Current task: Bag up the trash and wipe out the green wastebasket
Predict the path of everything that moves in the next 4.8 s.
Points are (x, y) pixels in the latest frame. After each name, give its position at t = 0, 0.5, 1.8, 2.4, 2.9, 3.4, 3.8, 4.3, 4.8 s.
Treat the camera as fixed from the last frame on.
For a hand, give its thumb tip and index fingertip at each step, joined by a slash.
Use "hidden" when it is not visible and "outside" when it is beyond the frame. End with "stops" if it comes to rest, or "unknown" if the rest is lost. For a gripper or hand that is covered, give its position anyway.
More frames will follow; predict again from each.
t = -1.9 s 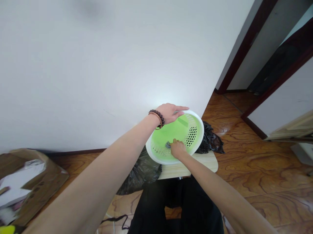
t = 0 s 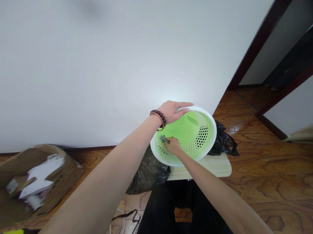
small gray cloth: (164, 139) (176, 136) (168, 138) (167, 141) (184, 134) (180, 141) (183, 140) (180, 136) (183, 137)
left hand: (190, 110)/(193, 104) (190, 110)/(194, 105) (190, 110)/(194, 105) (190, 110)/(193, 105) (190, 110)/(193, 105) (187, 112)/(190, 105) (180, 114)/(197, 103) (187, 114)/(189, 102) (185, 116)/(190, 111)
right hand: (167, 143)/(166, 144) (179, 137)/(178, 138) (172, 140)/(171, 141) (173, 144)/(171, 144) (185, 137)/(184, 137) (184, 143)/(183, 144) (186, 143)/(185, 143) (182, 139)/(182, 140) (185, 140)/(184, 141)

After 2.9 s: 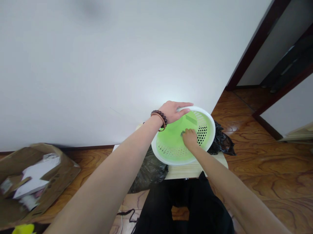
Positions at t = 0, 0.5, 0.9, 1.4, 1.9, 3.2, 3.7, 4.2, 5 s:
small gray cloth: (183, 133) (179, 141) (182, 139) (179, 136) (182, 136) (176, 137) (170, 141) (160, 136) (176, 139)
left hand: (189, 110)/(192, 105) (186, 112)/(189, 104) (179, 114)/(196, 103) (186, 113)/(188, 101) (184, 115)/(189, 111) (180, 116)/(185, 112) stops
right hand: (184, 136)/(183, 137) (182, 142)/(182, 143) (185, 142)/(184, 142) (181, 139)/(180, 139) (184, 139)/(183, 140) (179, 140)/(177, 141) (174, 142)/(173, 143) (163, 140)/(162, 141) (179, 141)/(177, 142)

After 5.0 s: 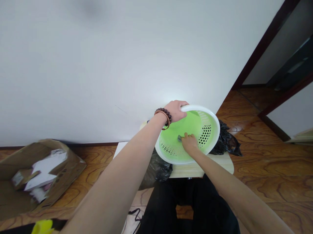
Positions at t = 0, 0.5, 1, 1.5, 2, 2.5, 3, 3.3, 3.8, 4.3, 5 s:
small gray cloth: (180, 138) (167, 139) (163, 135) (166, 139) (176, 141) (184, 133) (169, 134) (179, 132) (186, 135) (190, 133) (194, 133)
left hand: (184, 115)/(190, 110) (185, 114)/(190, 110) (184, 114)/(189, 110) (184, 114)/(189, 110) (184, 115)/(189, 110) (184, 115)/(189, 110) (182, 115)/(188, 111) (182, 115)/(188, 110) (183, 116)/(188, 111) (167, 116)/(164, 101) (180, 114)/(187, 98)
right hand: (183, 140)/(182, 141) (172, 141)/(171, 142) (167, 139)/(165, 138) (171, 141)/(166, 137) (180, 144)/(178, 143) (185, 136)/(184, 136) (173, 134)/(171, 134) (181, 133)/(180, 134) (188, 138)/(188, 139) (193, 136)/(192, 137) (195, 136)/(194, 137)

